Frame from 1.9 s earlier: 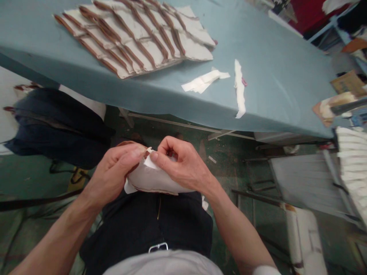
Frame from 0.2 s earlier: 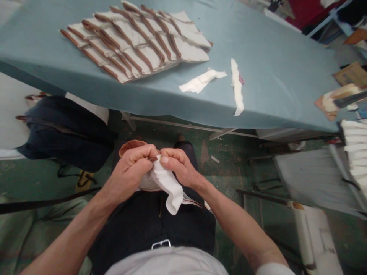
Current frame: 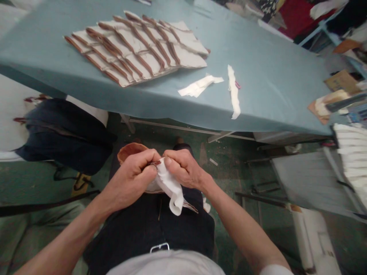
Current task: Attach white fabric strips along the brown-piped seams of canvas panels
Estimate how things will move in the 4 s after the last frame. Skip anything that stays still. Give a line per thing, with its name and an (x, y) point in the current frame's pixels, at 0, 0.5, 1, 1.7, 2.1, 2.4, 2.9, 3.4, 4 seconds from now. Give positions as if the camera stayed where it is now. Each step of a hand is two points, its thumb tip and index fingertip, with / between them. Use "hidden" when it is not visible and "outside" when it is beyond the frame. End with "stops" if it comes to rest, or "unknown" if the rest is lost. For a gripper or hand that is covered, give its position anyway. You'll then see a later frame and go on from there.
canvas pouch with brown lining: (150, 180) (151, 181) (150, 179) (159, 165) (158, 162) (155, 165) (151, 169) (150, 162) (163, 168)
white fabric strip: (171, 187) (176, 193) (171, 190) (176, 184) (177, 188) (170, 188) (171, 191) (170, 196) (172, 206)
left hand: (156, 167)/(157, 175) (156, 170)/(164, 180) (157, 166)/(159, 166) (160, 162)/(165, 166) (158, 171)/(169, 170) (154, 167)/(168, 162) (149, 168)/(159, 168) (157, 171)/(150, 185) (170, 173)/(145, 187)
right hand: (158, 163)/(173, 170) (155, 175)/(156, 163) (154, 170)/(174, 169) (165, 163)/(176, 165) (164, 170)/(170, 170) (164, 163)/(165, 167) (168, 169)/(167, 172) (170, 169)/(166, 176) (162, 179)/(175, 178)

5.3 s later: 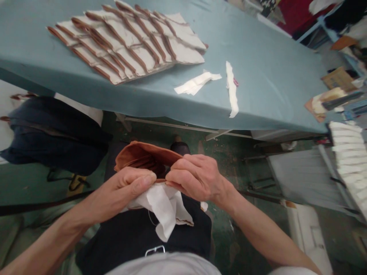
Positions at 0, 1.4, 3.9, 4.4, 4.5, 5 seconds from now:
white fabric strip: (163, 212) (178, 221) hidden hidden hidden hidden
right hand: (165, 179)/(168, 181) (151, 176)/(169, 182) unknown

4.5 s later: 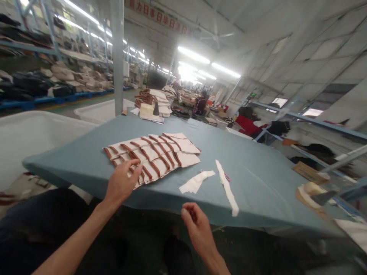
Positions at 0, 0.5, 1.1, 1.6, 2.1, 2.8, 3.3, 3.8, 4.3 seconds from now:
canvas pouch with brown lining: (185, 144) (185, 144) (185, 144) (181, 142) (226, 117) (188, 270) outside outside outside
left hand: (139, 166)/(138, 163) (148, 172)/(149, 169) (131, 181)/(131, 177) (176, 161)/(177, 157) (181, 154)/(178, 150) (171, 266)/(175, 249) outside outside outside
right hand: (181, 209)/(180, 213) (176, 164)/(179, 162) (161, 176)/(163, 166) (189, 153)/(186, 148) (240, 100)/(230, 108) outside/(209, 273) outside outside outside

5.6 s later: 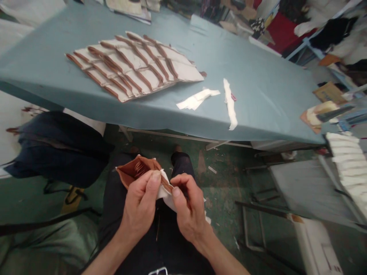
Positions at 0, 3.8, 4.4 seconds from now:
canvas pouch with brown lining: (150, 180) hidden (159, 161)
pink thread snips: (233, 97) (228, 100) (184, 152)
right hand: (174, 189)/(169, 187) (227, 106)/(231, 117) (182, 155)/(185, 165)

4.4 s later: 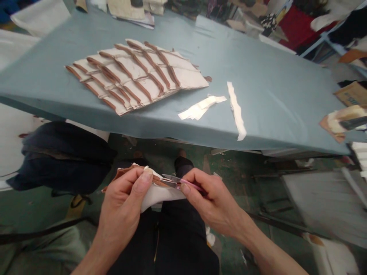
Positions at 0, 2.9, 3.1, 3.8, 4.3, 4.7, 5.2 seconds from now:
canvas pouch with brown lining: (155, 189) hidden (156, 157) (164, 140) (176, 151) stops
pink thread snips: (182, 183) (225, 116) stops
white fabric strip: hidden (202, 103) (201, 103) (201, 103) (203, 101) (206, 100) (212, 98)
right hand: (181, 185)/(185, 196) (181, 118)/(184, 120) (185, 115)/(184, 120) (187, 113)/(185, 118) (191, 107)/(190, 113) (222, 82)/(218, 88) (233, 73)/(231, 70)

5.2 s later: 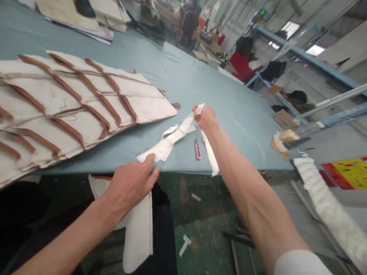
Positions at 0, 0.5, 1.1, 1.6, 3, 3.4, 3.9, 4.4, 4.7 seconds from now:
canvas pouch with brown lining: (133, 220) (147, 216) (147, 206) (148, 202) hidden hidden hidden hidden hidden
white fabric strip: (182, 128) (180, 129) (191, 122) (233, 91) hidden hidden hidden hidden hidden
left hand: (153, 169)/(149, 160) (165, 154)/(160, 144) stops
right hand: (201, 106)/(199, 103) (197, 109)/(194, 107) (220, 91)/(220, 90) (253, 81)/(251, 78) (122, 267)/outside (188, 271)/(195, 268) unknown

